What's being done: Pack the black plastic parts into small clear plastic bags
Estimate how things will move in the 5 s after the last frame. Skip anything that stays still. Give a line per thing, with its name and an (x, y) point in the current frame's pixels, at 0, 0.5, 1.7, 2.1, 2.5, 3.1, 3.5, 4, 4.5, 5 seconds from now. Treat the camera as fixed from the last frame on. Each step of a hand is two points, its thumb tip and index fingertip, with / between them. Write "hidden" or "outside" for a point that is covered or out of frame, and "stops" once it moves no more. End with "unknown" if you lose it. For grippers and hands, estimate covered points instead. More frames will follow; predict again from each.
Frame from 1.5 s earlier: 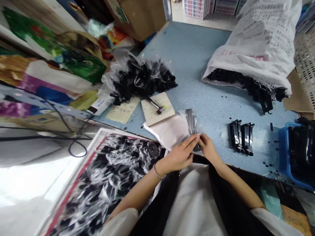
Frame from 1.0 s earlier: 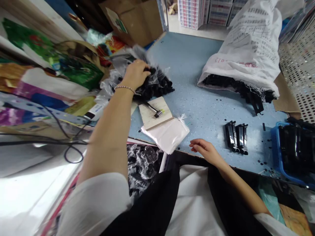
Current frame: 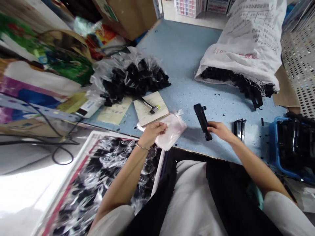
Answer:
black plastic part: (202, 121) (193, 124) (101, 73) hidden hidden hidden hidden hidden hidden hidden
black plastic part: (240, 130) (240, 130) (240, 130) (241, 137) (217, 121) (196, 122) (196, 139) (183, 127) (83, 36) hidden
small clear plastic bag: hidden hidden hidden hidden hidden (190, 132) (204, 128) (204, 128) (209, 138) (174, 131)
small clear plastic bag: hidden hidden hidden hidden hidden hidden (176, 127) (184, 123) (89, 35) hidden
left hand: (169, 126)/(166, 129) (166, 129)/(172, 125) (107, 74)/(111, 74) (133, 99)/(134, 101) (171, 128)/(166, 131) (171, 130)/(174, 130) (175, 133)/(179, 124) (188, 148)/(195, 135) (114, 69)/(114, 68) (150, 113)/(151, 109)
right hand: (205, 128)/(202, 128) (192, 136)/(192, 137) (199, 135)/(197, 134) (235, 128)/(224, 125) (223, 126)/(221, 126) (198, 131)/(196, 131) (198, 147)/(198, 152) (187, 138)/(188, 141) (191, 138)/(187, 132) (176, 119)/(173, 119)

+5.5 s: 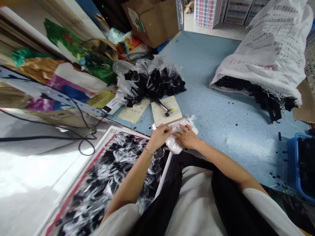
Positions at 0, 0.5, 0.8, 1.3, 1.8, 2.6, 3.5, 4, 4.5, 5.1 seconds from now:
white woven sack of black parts: (266, 56) (266, 56) (266, 56) (279, 38) (278, 39) (270, 64) stops
black plastic part: hidden hidden hidden hidden hidden (267, 122) (238, 134) (226, 133) (229, 144) (244, 142)
black plastic part: hidden hidden hidden hidden hidden hidden hidden hidden (283, 126) (252, 126)
left hand: (171, 130)/(169, 133) (164, 130)/(167, 128) (193, 120)/(196, 114) (249, 75)/(244, 64) (243, 72)/(235, 70) (228, 86)/(231, 81) (247, 131)/(243, 135) unknown
right hand: (175, 139)/(173, 135) (190, 134)/(186, 130) (243, 110)/(240, 104) (282, 75)/(293, 64) (276, 74)/(275, 76) (280, 127)/(280, 120) (257, 124)/(245, 128) (233, 139)/(231, 143) (275, 137)/(278, 128) (250, 121)/(242, 123)

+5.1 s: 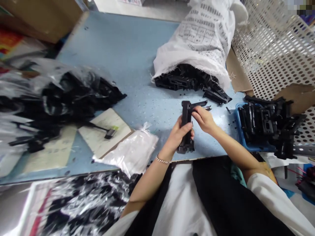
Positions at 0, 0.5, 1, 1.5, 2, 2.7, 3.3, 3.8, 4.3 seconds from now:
black plastic part: (187, 123) (174, 134) (196, 144) stops
black plastic part: (200, 106) (191, 109) (181, 118) (174, 125) (175, 139) (187, 147) stops
black plastic part: hidden hidden hidden hidden (210, 98) (183, 120) (159, 140) (178, 147) (178, 147)
black plastic part: (217, 96) (217, 96) (217, 96) (217, 96) (217, 96) (217, 96) (219, 94) (197, 114) (187, 133)
left hand: (191, 123)/(190, 121) (173, 131)/(174, 126) (185, 120)/(180, 110) (172, 116)/(172, 113) (174, 132)/(170, 126) (185, 121)/(185, 120) (161, 132)/(159, 127) (188, 129)/(185, 119) (190, 124)/(193, 131)
right hand: (193, 113)/(191, 115) (193, 109)/(190, 110) (192, 120)/(191, 118) (176, 142)/(182, 139) (210, 97)/(210, 97) (194, 112)/(190, 122) (213, 97)/(212, 96) (203, 119)/(200, 117) (190, 112)/(193, 118)

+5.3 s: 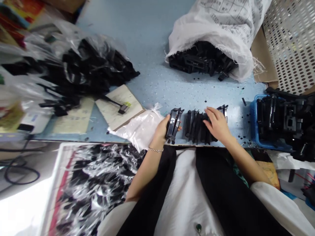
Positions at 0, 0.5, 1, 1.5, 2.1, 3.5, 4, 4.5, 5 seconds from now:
black plastic part: (221, 117) (181, 120) (155, 125) (164, 121) (174, 116) hidden hidden hidden hidden
black plastic part: (209, 131) (209, 131) (209, 131) (209, 131) (209, 131) (209, 131) (209, 131) (250, 116) (216, 117)
black plastic part: (174, 125) (187, 128) stops
small clear plastic bag: hidden hidden (161, 138) (173, 118) (173, 118) (193, 97) (204, 99) (208, 103) (211, 98)
small clear plastic bag: hidden hidden hidden (152, 119) (172, 112) hidden hidden hidden hidden
left hand: (172, 116)/(181, 124) (156, 137)/(155, 135) (160, 133)/(155, 134) (159, 128)/(165, 123) (173, 139)/(181, 126) (188, 103)/(187, 103) (187, 106)/(186, 104) (200, 108)/(205, 99) (200, 112)/(205, 99)
right hand: (204, 122)/(201, 112) (185, 137)/(187, 126) (165, 139)/(166, 137) unknown

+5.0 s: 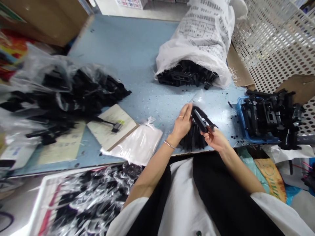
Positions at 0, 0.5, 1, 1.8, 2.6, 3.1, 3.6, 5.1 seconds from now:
black plastic part: (203, 120) (79, 49) outside hidden hidden hidden hidden hidden
black plastic part: (200, 138) (200, 138) (200, 138) (208, 138) (212, 130) (153, 153) (161, 149) (143, 145)
small clear plastic bag: (199, 105) (101, 52) outside hidden hidden hidden hidden hidden
left hand: (191, 118)/(194, 107) (127, 93)/(128, 88) (60, 100)/(47, 89) (143, 142)/(140, 146) (133, 146)/(136, 144) (141, 144)/(137, 142) (145, 147)/(146, 149) (132, 144)/(135, 142)
right hand: (205, 126)/(206, 128) (188, 121)/(186, 115) (205, 123)/(202, 122) (219, 130)/(210, 126) (218, 132)/(222, 129) (163, 155)/(162, 157) (171, 152)/(169, 154) (159, 148)/(161, 151)

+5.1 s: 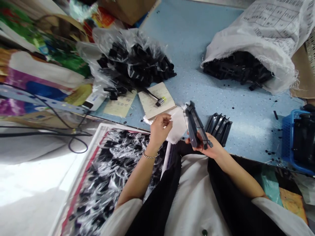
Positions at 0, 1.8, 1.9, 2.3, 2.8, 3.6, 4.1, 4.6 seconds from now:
black plastic part: (196, 125) (111, 47) hidden hidden hidden hidden hidden hidden
black plastic part: (224, 132) (224, 132) (224, 132) (221, 131) (207, 109) (187, 120) (74, 4) hidden
small clear plastic bag: (178, 122) (106, 37) hidden hidden hidden hidden hidden hidden
small clear plastic bag: hidden hidden hidden (177, 122) (179, 121) (186, 117) (80, 2) hidden
left hand: (170, 121)/(173, 121) (136, 64)/(128, 49) (143, 78)/(143, 69) (175, 127)/(174, 130) (172, 123)/(174, 123) (182, 137)/(192, 125) (133, 60)/(122, 49) unknown
right hand: (197, 134)/(195, 137) (205, 127)/(202, 125) (223, 117)/(219, 115) (224, 125)/(215, 120) (209, 119)/(206, 120) (188, 128)/(187, 134) (193, 133)/(189, 128) (198, 135)/(195, 133)

